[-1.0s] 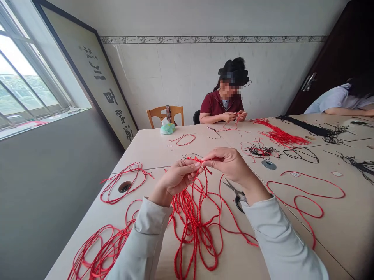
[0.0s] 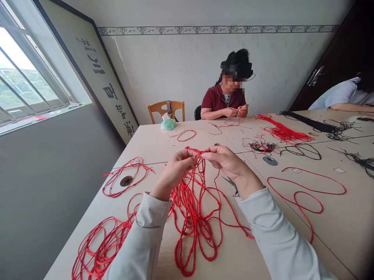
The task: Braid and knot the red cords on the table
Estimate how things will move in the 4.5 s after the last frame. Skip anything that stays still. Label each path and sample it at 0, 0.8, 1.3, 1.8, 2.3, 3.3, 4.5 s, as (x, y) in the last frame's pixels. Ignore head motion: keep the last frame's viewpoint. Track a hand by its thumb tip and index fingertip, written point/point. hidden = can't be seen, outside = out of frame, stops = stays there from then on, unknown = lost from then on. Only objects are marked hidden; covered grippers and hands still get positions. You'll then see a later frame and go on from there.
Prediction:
red braided cord with knotted end: (202, 162) (199, 161) (197, 159) (193, 155) (192, 155) (196, 158) (195, 158)
left hand: (200, 160)/(198, 158) (199, 152)/(194, 152) (195, 148)/(196, 151) (192, 146)/(193, 153) (190, 144)/(191, 151) (196, 150)/(197, 152) (193, 147)/(197, 153)
right hand: (201, 155)/(199, 157) (200, 153)/(199, 155) (195, 149)/(194, 152) (218, 145)/(215, 146) (199, 154)/(200, 158) (205, 147)/(205, 154) (204, 147)/(203, 155)

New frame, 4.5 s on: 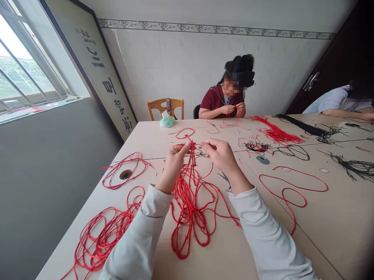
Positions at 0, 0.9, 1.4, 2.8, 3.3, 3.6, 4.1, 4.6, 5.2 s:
red braided cord with knotted end: (193, 153) (188, 154) (190, 154) (200, 141) (195, 145) (194, 144) (197, 147) (194, 148) (208, 142)
left hand: (192, 143)/(195, 149) (187, 144)/(186, 147) (189, 143)/(188, 149) (196, 150)/(199, 142) (195, 145)/(196, 147) (194, 143)/(193, 144) (193, 142)/(192, 144) (193, 142)/(192, 146) (199, 152)/(196, 157)
right hand: (202, 143)/(201, 151) (195, 146)/(201, 157) (195, 145)/(197, 155) (204, 141)/(202, 142) (199, 144)/(197, 146) (197, 141)/(193, 142) (203, 139)/(207, 137) (196, 146)/(196, 143) (215, 134)/(215, 133)

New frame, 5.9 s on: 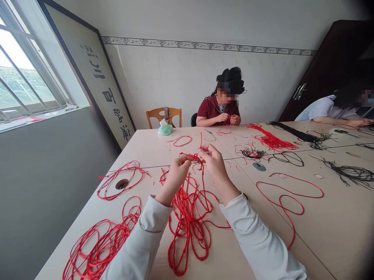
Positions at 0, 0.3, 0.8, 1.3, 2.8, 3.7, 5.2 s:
red braided cord with knotted end: (199, 160) (202, 160) (193, 159) (197, 164) (205, 179) (201, 172) (210, 179)
left hand: (191, 163)/(194, 164) (194, 166)/(201, 162) (194, 156)/(196, 158) (197, 168)/(198, 168) (207, 178)/(207, 181) (202, 169)/(201, 177) (210, 181)/(209, 185)
right hand: (199, 149)/(200, 151) (205, 147)/(207, 150) (196, 150)/(194, 152) (200, 173)/(198, 177) (209, 180)/(208, 181) (208, 177)/(206, 176) (212, 178)/(212, 183)

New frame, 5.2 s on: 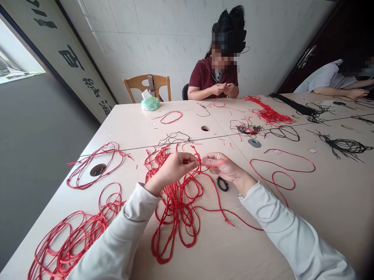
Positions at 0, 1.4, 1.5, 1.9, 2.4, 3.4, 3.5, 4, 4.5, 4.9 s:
red braided cord with knotted end: (199, 162) (199, 157) (200, 157) (200, 159) (197, 156) (191, 152) (192, 152) (187, 154) (148, 142) (197, 150)
left hand: (200, 164)/(198, 168) (200, 160)/(194, 159) (201, 161)/(196, 159) (201, 161)/(201, 160) (194, 151)/(191, 155) (183, 145)/(181, 150) (185, 145)/(183, 149) (187, 145)/(188, 149) (147, 125)/(150, 130) (198, 149)/(200, 157)
right hand: (202, 161)/(202, 165) (202, 156)/(201, 159) (202, 156)/(201, 158) (202, 156)/(200, 159) (198, 155)/(195, 159) (199, 156)/(197, 161) (200, 154)/(197, 159) (196, 158)/(196, 165) (253, 131)/(252, 137) (199, 154)/(197, 152)

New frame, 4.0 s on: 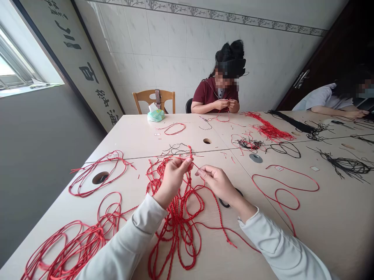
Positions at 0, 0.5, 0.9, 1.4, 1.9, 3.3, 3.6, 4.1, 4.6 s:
red braided cord with knotted end: (191, 166) (154, 153) (200, 163) (199, 166) (199, 165) (207, 162) (204, 167) (203, 165) (204, 163)
left hand: (190, 157)/(191, 161) (155, 137)/(156, 141) (201, 162)/(203, 170) (197, 162)/(195, 174) (201, 165)/(199, 170) (200, 168)/(207, 162) (203, 172)/(204, 170) (203, 165)/(201, 168) (203, 164)/(199, 167)
right hand: (199, 171)/(198, 177) (254, 147)/(253, 153) (203, 167)/(200, 165) (204, 167)/(205, 174) (205, 168)/(205, 174) (209, 166)/(208, 167) (206, 171)/(207, 173) (208, 163)/(204, 163) (208, 163)/(206, 166)

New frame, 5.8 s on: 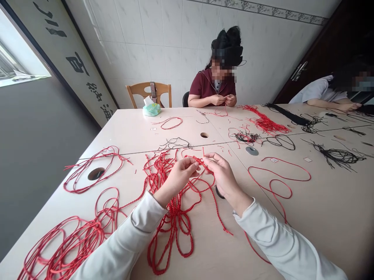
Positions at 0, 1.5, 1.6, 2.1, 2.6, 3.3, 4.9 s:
red braided cord with knotted end: (202, 163) (195, 164) stops
left hand: (203, 163)/(201, 168) (198, 162)/(196, 168) (197, 162)/(195, 167) (199, 163)/(198, 166) (196, 166)/(194, 167) (198, 167)/(197, 170) (191, 161)/(193, 168)
right hand: (204, 157)/(205, 158) (199, 165)/(198, 173) (197, 167)/(198, 176) (205, 161)/(203, 164) (204, 160)/(201, 165) (199, 166)/(199, 167) (196, 169)/(199, 169)

